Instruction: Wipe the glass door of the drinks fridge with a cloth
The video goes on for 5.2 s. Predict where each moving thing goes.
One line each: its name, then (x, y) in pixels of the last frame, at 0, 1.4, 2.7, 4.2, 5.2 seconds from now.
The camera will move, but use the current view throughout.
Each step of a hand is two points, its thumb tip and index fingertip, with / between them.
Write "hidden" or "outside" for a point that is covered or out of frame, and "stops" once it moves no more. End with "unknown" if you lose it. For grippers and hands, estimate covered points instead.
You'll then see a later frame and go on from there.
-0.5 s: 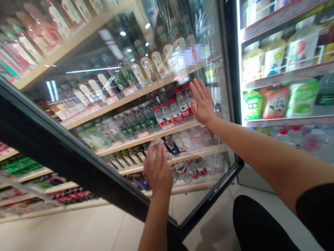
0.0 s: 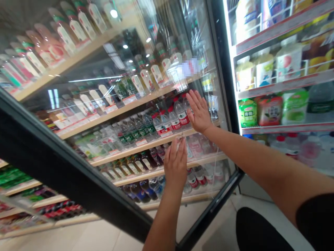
crumpled white cloth: (180, 143) (157, 124) (159, 163) (98, 131) (118, 102)
left hand: (179, 151)/(184, 137) (157, 138)/(160, 122) (159, 174)/(162, 161) (122, 148)/(118, 130) (137, 118)/(136, 100)

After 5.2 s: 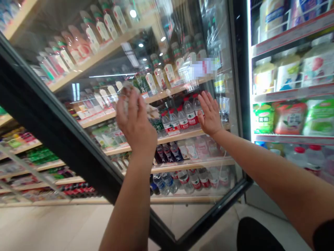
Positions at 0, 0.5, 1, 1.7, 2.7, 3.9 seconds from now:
crumpled white cloth: (134, 99) (173, 102) (180, 103) (184, 151) (163, 140) (144, 96)
left hand: (149, 115)/(149, 98) (176, 116)/(180, 103) (183, 121)/(188, 102) (150, 148)/(140, 131) stops
right hand: (199, 112)/(198, 95) (199, 112)/(198, 95) (200, 111)/(198, 96) (186, 160)/(173, 159) (173, 150)/(160, 145) (155, 106)/(138, 94)

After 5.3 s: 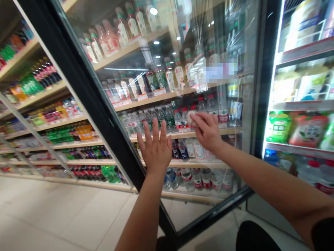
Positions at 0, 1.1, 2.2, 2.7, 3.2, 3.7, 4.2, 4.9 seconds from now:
crumpled white cloth: (192, 119) (179, 143) (197, 147) (191, 132) (179, 118) (178, 97) (178, 98) (192, 99)
right hand: (196, 126)/(189, 117) (186, 150)/(177, 144) (203, 147)/(194, 141) (198, 134)/(189, 125) (188, 125)/(178, 118) (187, 108)/(178, 97) (185, 106)/(174, 96) (201, 107)/(191, 98)

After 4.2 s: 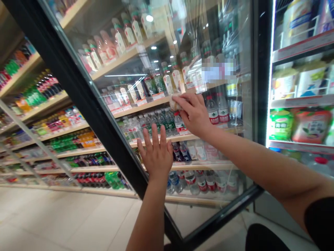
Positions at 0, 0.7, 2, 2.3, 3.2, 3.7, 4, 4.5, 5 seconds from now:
crumpled white cloth: (175, 102) (190, 102) (192, 152) (183, 167) (173, 106) (186, 90) (190, 100) (196, 106) (181, 122)
right hand: (183, 110)/(172, 100) (199, 110)/(189, 102) (200, 159)/(190, 155) (186, 172)/(178, 169) (183, 114)/(170, 108) (194, 99)/(182, 90) (199, 106)/(188, 99) (203, 116)/(194, 108) (188, 128)/(178, 120)

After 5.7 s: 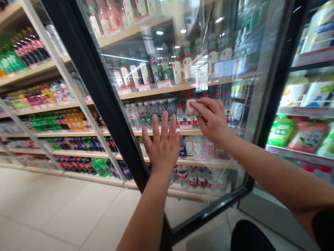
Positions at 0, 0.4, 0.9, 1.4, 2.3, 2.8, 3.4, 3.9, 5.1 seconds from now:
crumpled white cloth: (191, 107) (193, 111) (202, 99) (198, 110) (186, 131) (189, 130) (203, 98) (190, 110) (208, 105)
right hand: (199, 118)/(189, 107) (203, 120)/(194, 109) (205, 114)/(199, 100) (202, 122)/(196, 110) (195, 130)/(186, 122) (198, 130)/(189, 122) (206, 112)/(201, 98) (195, 116)/(186, 106) (210, 116)/(204, 104)

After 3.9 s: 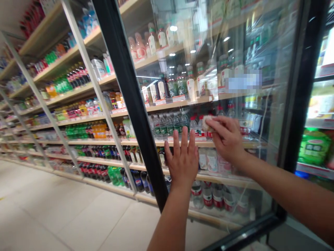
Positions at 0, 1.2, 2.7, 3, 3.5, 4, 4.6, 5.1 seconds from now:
crumpled white cloth: (208, 123) (225, 119) (216, 159) (205, 177) (209, 132) (213, 109) (221, 144) (204, 153)
left hand: (195, 147)/(195, 131) (194, 148)/(194, 132) (195, 148)/(193, 131) (195, 148)/(193, 132) (195, 148)/(193, 132) (194, 149)/(193, 132) (197, 150)/(193, 131) (202, 154)/(198, 136)
right hand: (213, 130)/(205, 120) (228, 129)/(222, 118) (223, 166)/(214, 160) (214, 177)/(202, 174) (216, 139)/(207, 130) (219, 121)/(211, 108) (228, 149)/(220, 138) (209, 160)/(205, 144)

